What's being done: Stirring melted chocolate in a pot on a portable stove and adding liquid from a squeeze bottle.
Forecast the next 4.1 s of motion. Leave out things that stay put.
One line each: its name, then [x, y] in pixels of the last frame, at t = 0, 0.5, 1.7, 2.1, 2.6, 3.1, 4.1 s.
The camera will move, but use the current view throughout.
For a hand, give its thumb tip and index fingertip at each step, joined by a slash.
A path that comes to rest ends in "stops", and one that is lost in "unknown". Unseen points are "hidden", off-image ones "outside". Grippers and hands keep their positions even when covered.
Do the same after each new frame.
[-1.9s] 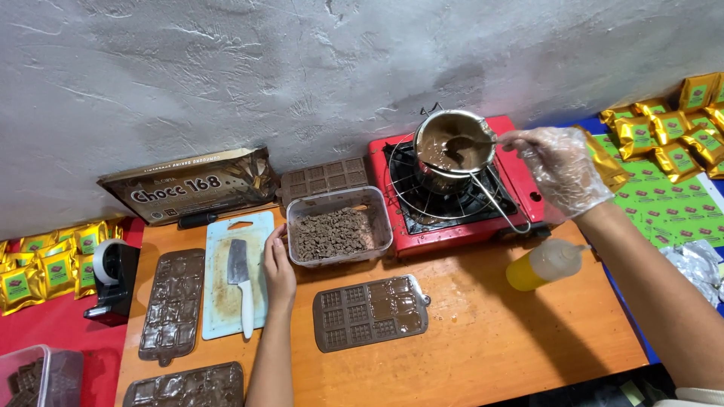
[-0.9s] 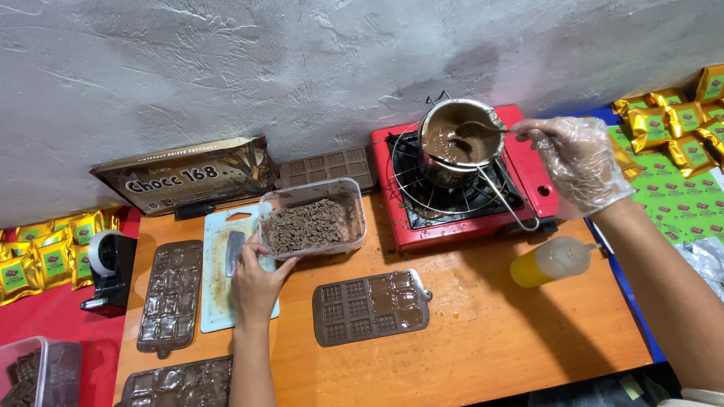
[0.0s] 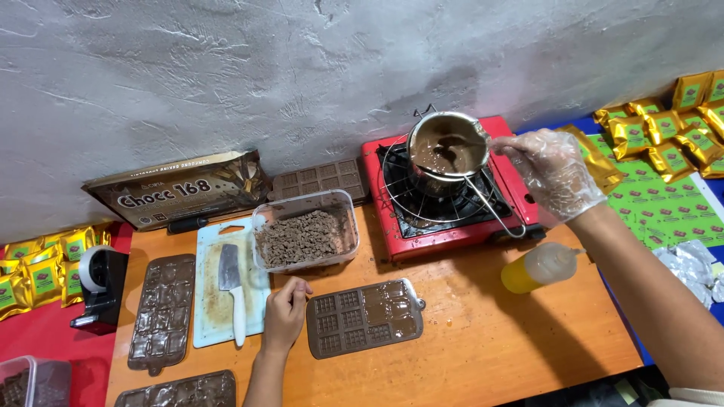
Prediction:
metal spoon: [471, 144] [479, 153] [487, 116] [476, 151] stops
right hand: [504, 146]/[493, 147] [522, 133]/[503, 140] [539, 143]/[519, 134] [516, 153]/[495, 147] [513, 157]/[493, 153] [506, 166]/[494, 159] [505, 158]/[494, 155]

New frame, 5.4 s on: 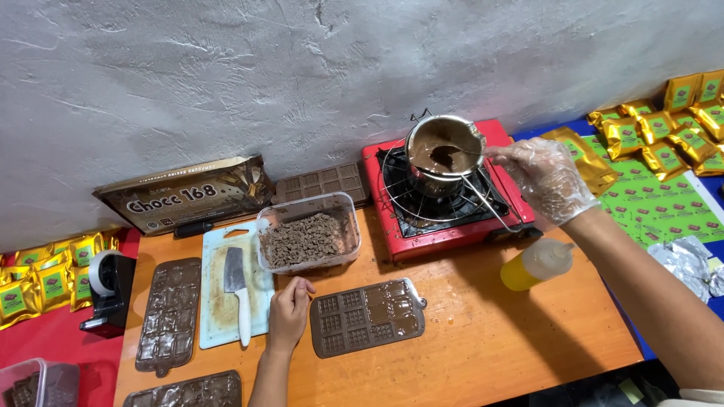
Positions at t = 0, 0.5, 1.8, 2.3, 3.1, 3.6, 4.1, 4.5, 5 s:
metal spoon: [464, 151] [465, 153] [474, 135] [458, 160] [468, 145] [458, 151] [450, 145] [471, 141] [470, 128]
right hand: [499, 158]/[486, 155] [500, 156]/[487, 156] [503, 136]/[493, 134] [493, 159]/[476, 153] [488, 139]/[479, 137] [473, 144]/[467, 144] [469, 136]/[460, 146] [499, 123]/[486, 133] [502, 118]/[489, 123]

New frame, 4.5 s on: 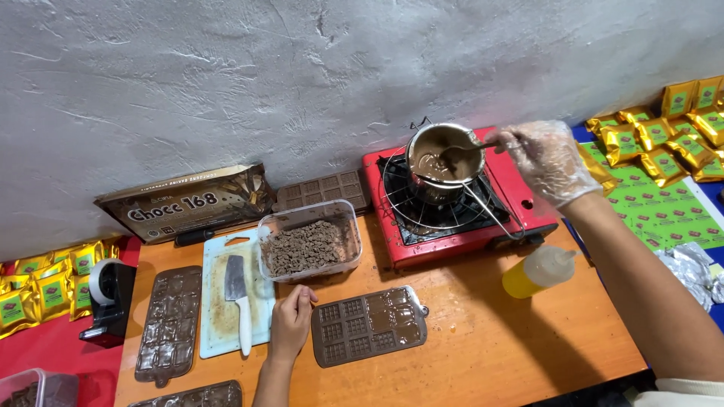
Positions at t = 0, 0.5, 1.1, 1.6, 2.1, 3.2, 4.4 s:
metal spoon: [472, 149] [471, 137] [469, 168] [473, 137] [476, 139] [473, 140] [474, 146]
right hand: [500, 132]/[487, 141] [502, 126]/[489, 132] [507, 149]/[489, 157] [505, 127]/[493, 132] [505, 128]/[493, 132] [500, 129]/[491, 133] [505, 121]/[490, 133]

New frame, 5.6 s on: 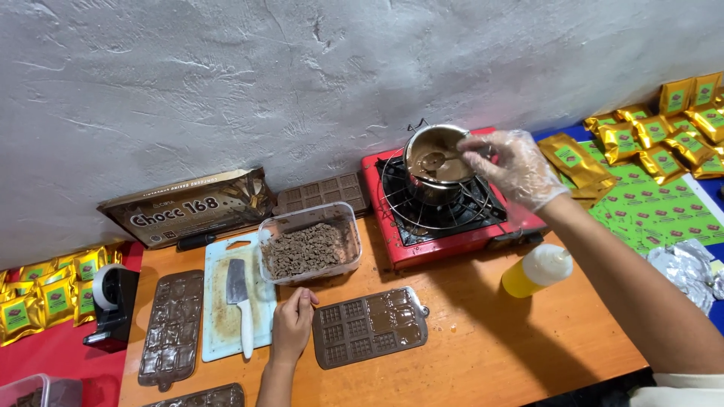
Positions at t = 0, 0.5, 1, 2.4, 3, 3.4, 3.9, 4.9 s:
right hand: [464, 156]/[457, 146] [478, 149]/[467, 147] [491, 157]/[477, 155] [473, 145]/[460, 150] [488, 137]/[475, 148] [466, 149]/[462, 156] [479, 141]/[476, 145] [475, 137]/[471, 147]

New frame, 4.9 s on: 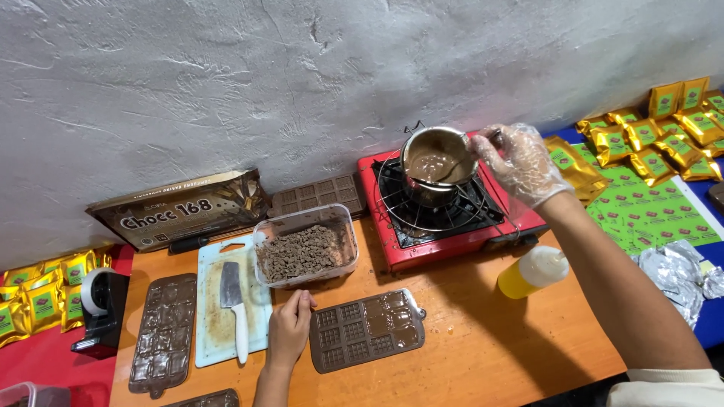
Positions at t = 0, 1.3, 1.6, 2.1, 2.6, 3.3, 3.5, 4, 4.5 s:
metal spoon: [458, 163] [462, 153] [456, 156] [468, 150] [471, 157] [454, 156] [457, 165] [454, 162] [452, 154]
right hand: [473, 140]/[470, 149] [493, 140]/[478, 145] [486, 138]/[470, 142] [490, 132]/[479, 142] [499, 129]/[488, 149] [476, 141]/[473, 141] [483, 144]/[476, 152] [469, 147]/[465, 148] [466, 139]/[466, 142]

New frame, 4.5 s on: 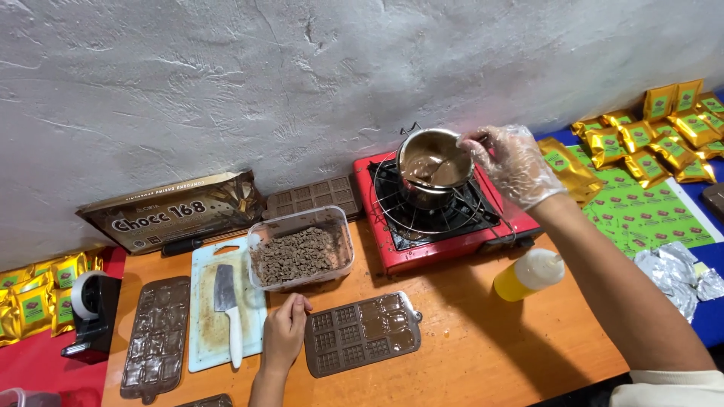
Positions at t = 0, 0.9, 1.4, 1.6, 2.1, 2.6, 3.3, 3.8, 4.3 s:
metal spoon: [448, 157] [441, 159] [442, 159] [448, 169] [450, 167] [444, 160] [460, 164] [457, 145] [446, 166]
right hand: [462, 142]/[463, 145] [450, 156]/[446, 153] [461, 146]/[462, 143] [465, 155]/[464, 153] [468, 147]/[466, 148] [465, 146]/[457, 146] [480, 139]/[478, 156] [480, 139]/[468, 141] [463, 152]/[453, 157]

